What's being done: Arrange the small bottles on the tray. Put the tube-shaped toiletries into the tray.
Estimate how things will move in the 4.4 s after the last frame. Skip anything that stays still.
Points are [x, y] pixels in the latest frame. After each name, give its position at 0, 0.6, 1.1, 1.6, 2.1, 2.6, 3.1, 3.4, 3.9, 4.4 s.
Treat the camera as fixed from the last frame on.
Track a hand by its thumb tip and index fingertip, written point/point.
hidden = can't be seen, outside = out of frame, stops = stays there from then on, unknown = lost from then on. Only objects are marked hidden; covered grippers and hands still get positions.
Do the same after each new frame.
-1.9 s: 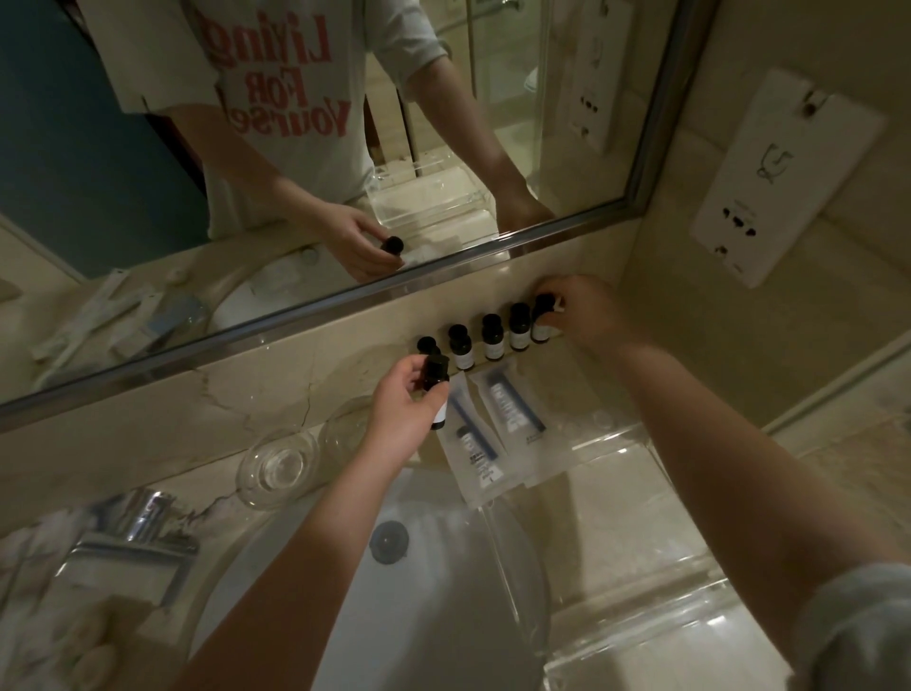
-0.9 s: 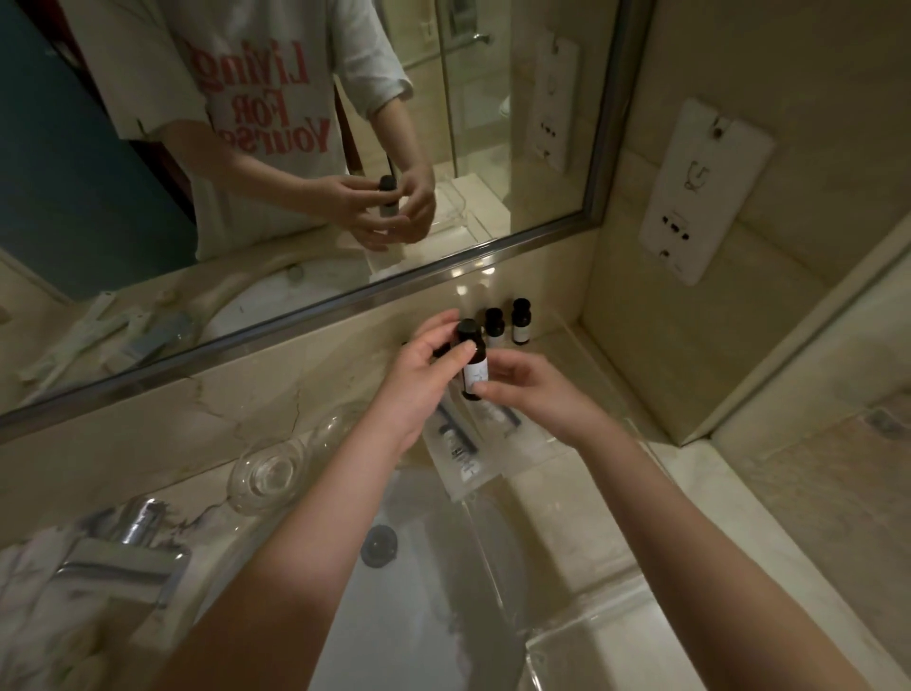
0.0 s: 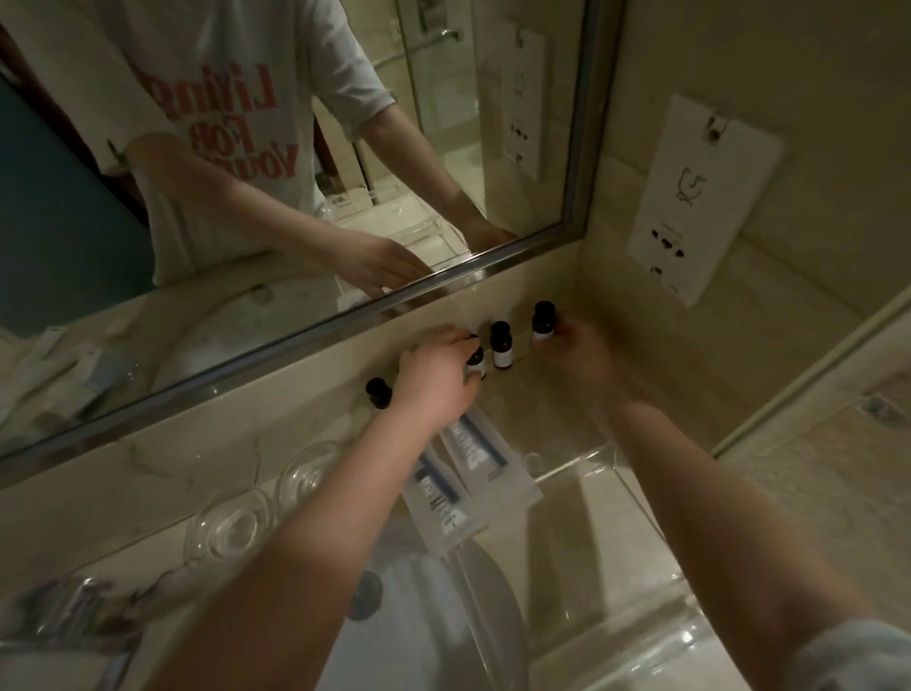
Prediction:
left hand: [478, 368]/[478, 335] [466, 361]/[478, 338] [436, 454]/[432, 424] outside/[253, 641] outside outside outside outside outside outside
right hand: [533, 343]/[535, 332] [535, 350]/[533, 330] [509, 444]/[516, 410] outside/[340, 658] outside outside outside outside outside outside

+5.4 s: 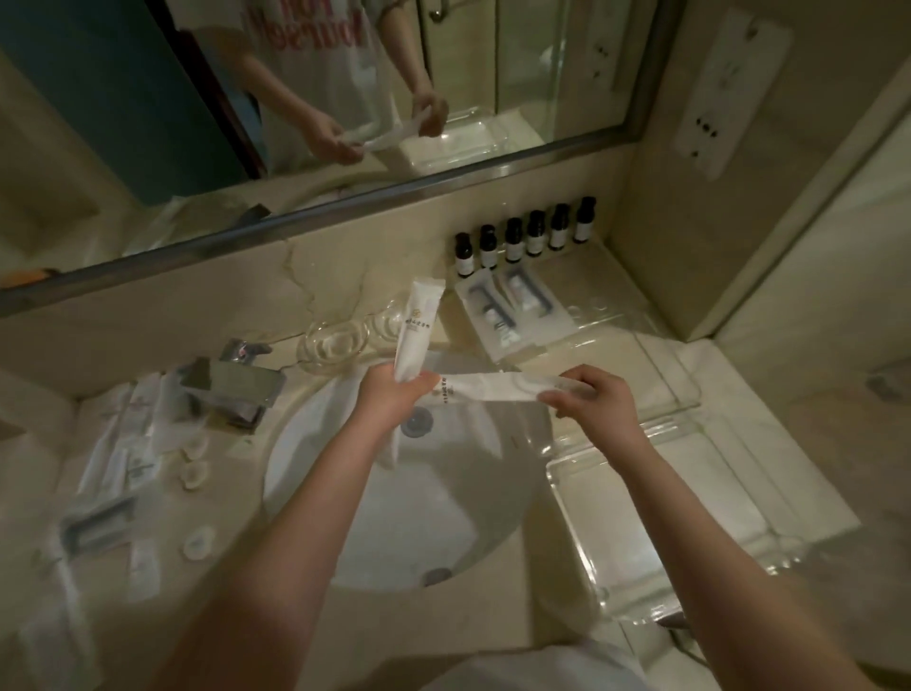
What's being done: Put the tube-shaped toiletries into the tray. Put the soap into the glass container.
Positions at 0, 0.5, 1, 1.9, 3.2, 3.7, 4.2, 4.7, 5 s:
long white toiletry packet: [510, 388] [594, 356] [573, 356] stops
long white toiletry packet: [408, 363] [480, 356] [469, 347] [498, 336] [581, 380] [577, 371] stops
left hand: [433, 374]/[425, 373] [493, 367]/[488, 369] [482, 358]/[478, 361] [488, 309]/[507, 311] [541, 389]/[529, 379] [528, 389]/[532, 381] [516, 389]/[502, 375] [342, 498]/[326, 483] [195, 598]/[178, 587]
right hand: [540, 395]/[555, 395] [642, 344]/[643, 347] [609, 347]/[635, 346] [546, 379]/[548, 385] [626, 378]/[625, 360] [618, 385]/[610, 378] [585, 399]/[588, 367] [405, 498]/[403, 458] [265, 564]/[255, 526]

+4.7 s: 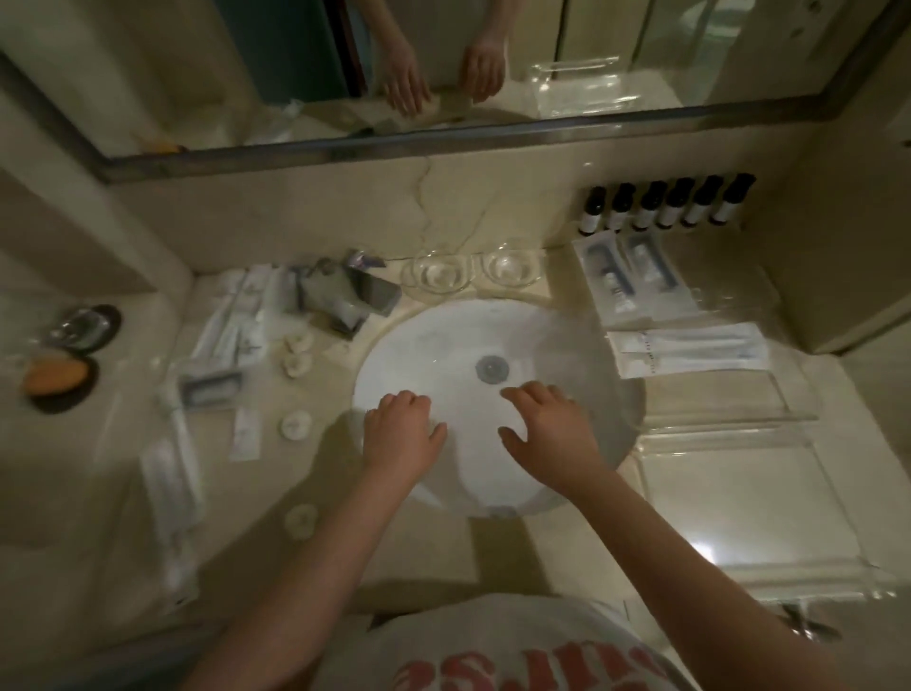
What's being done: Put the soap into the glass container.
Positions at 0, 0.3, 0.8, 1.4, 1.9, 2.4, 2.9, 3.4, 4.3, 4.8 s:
small round wrapped soap: [296, 425] [296, 425] [296, 420] [331, 425] [391, 441] [474, 314] [469, 260] [458, 267] stops
small round wrapped soap: [300, 521] [300, 521] [300, 521] [298, 521] [315, 504] [410, 311] [434, 249] [433, 269] stops
left hand: [444, 417]/[426, 401] [299, 469]/[282, 457] [214, 481]/[197, 459] [302, 542]/[300, 485] [325, 510]/[317, 481] [419, 328]/[416, 297] [432, 248]/[432, 255] [432, 264]/[424, 255] [437, 276]/[431, 254] [438, 275]/[430, 255]
right hand: [503, 433]/[506, 395] [367, 456]/[360, 422] [280, 441]/[294, 402] [317, 444]/[319, 412] [382, 465]/[378, 427] [471, 335]/[465, 300] [477, 271]/[461, 248] [462, 268]/[447, 254] [442, 277]/[453, 252] [447, 276]/[460, 253]

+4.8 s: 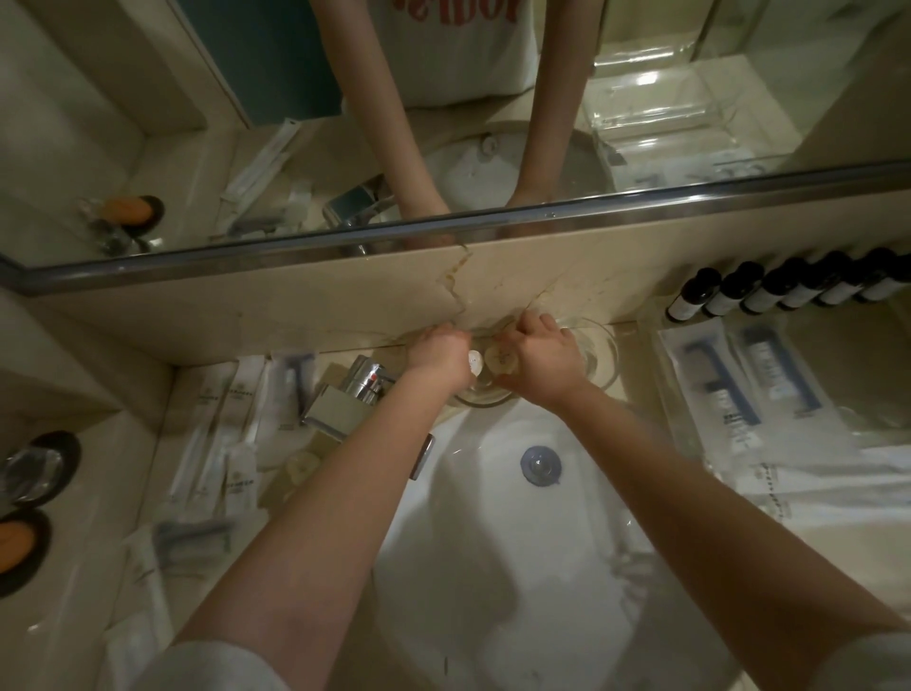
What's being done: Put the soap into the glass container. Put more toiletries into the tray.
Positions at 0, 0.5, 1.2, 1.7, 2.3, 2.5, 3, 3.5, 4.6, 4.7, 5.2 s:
long white toiletry packet: [235, 547] [235, 547] [235, 547] [235, 547] [251, 540] [255, 545] [283, 559] [350, 596] [902, 563] [887, 565] [849, 565]
long white toiletry packet: outside outside outside outside outside outside outside [285, 664] [765, 609] [763, 604] [728, 579]
left hand: [476, 377]/[463, 344] [464, 378]/[442, 345] [312, 647]/[289, 597] outside/[119, 655] outside/[96, 668] outside/[125, 672] [152, 670]/[156, 679] [281, 615]/[283, 626] [796, 571]/[779, 578] [796, 568]/[769, 571] [762, 548]/[737, 546]
right hand: [488, 382]/[503, 343] [521, 385]/[527, 344] [386, 646]/[384, 574] [239, 661]/[214, 599] [245, 626]/[265, 583] [257, 610]/[274, 548] [311, 610]/[319, 595] [392, 656]/[416, 663] outside outside [898, 547]/[892, 507]

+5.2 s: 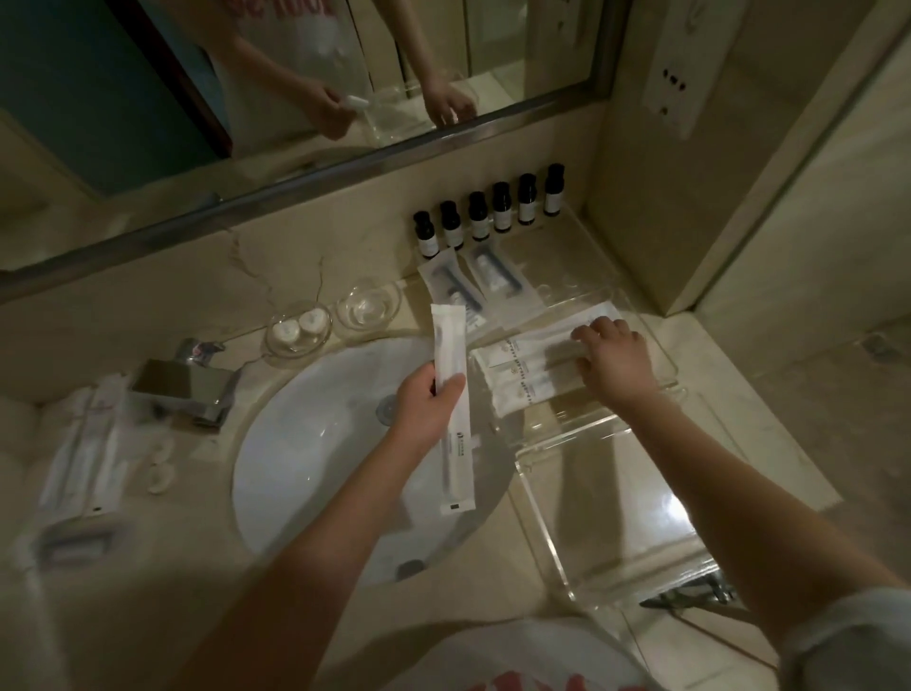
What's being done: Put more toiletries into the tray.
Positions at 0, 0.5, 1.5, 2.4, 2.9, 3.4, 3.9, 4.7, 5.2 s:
long white toiletry packet: [548, 382] [566, 374] [557, 375] stops
long white toiletry packet: [454, 407] [469, 411] [504, 359] [573, 396] [568, 400] [568, 405] [565, 404] [579, 397] [579, 397]
left hand: [460, 375]/[455, 384] [471, 378]/[467, 390] [454, 355]/[461, 352] [521, 416]/[521, 404] [528, 420]/[531, 396] [531, 431]/[530, 407] [532, 431]/[531, 405] [269, 491]/[261, 458] [52, 606]/[36, 593]
right hand: [587, 364]/[581, 340] [566, 398]/[562, 374] [554, 362]/[556, 356] [594, 370]/[624, 373] [585, 402]/[584, 388] [579, 394]/[573, 378] [584, 394]/[583, 366] [334, 475]/[336, 430] [128, 556]/[120, 517]

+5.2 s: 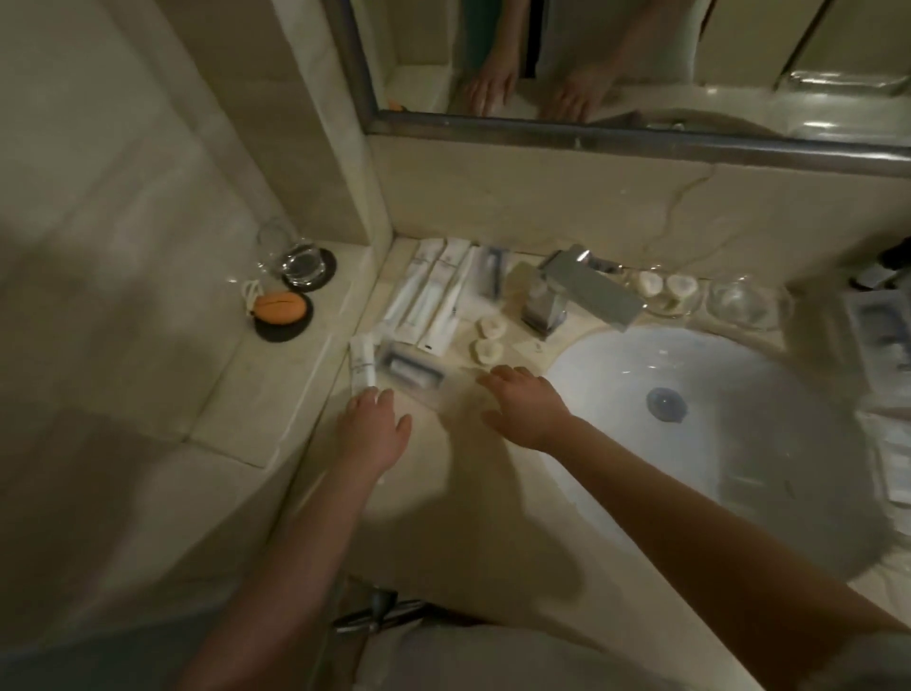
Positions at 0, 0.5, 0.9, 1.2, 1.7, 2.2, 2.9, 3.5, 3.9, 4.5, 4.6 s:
long white toiletry packet: [364, 399] [366, 409] [368, 413] [403, 415] [618, 422] [805, 419] [866, 356] [847, 358] [820, 357] [900, 346] outside
razor kit in translucent packet: [416, 373] [408, 359] [428, 374] [486, 393] [743, 445] outside outside outside stops
left hand: [407, 411]/[388, 391] [373, 393]/[349, 386] [381, 401]/[371, 405] [413, 412]/[398, 415] [634, 425]/[620, 421] [832, 431]/[825, 416] [891, 361]/[890, 347] [878, 366]/[872, 351] [854, 361]/[845, 347] outside outside
right hand: [484, 411]/[478, 373] [394, 367]/[423, 358] [425, 385]/[432, 386] [477, 397]/[482, 394] [733, 441]/[737, 449] outside outside [908, 377]/outside [868, 371]/[890, 329] outside outside

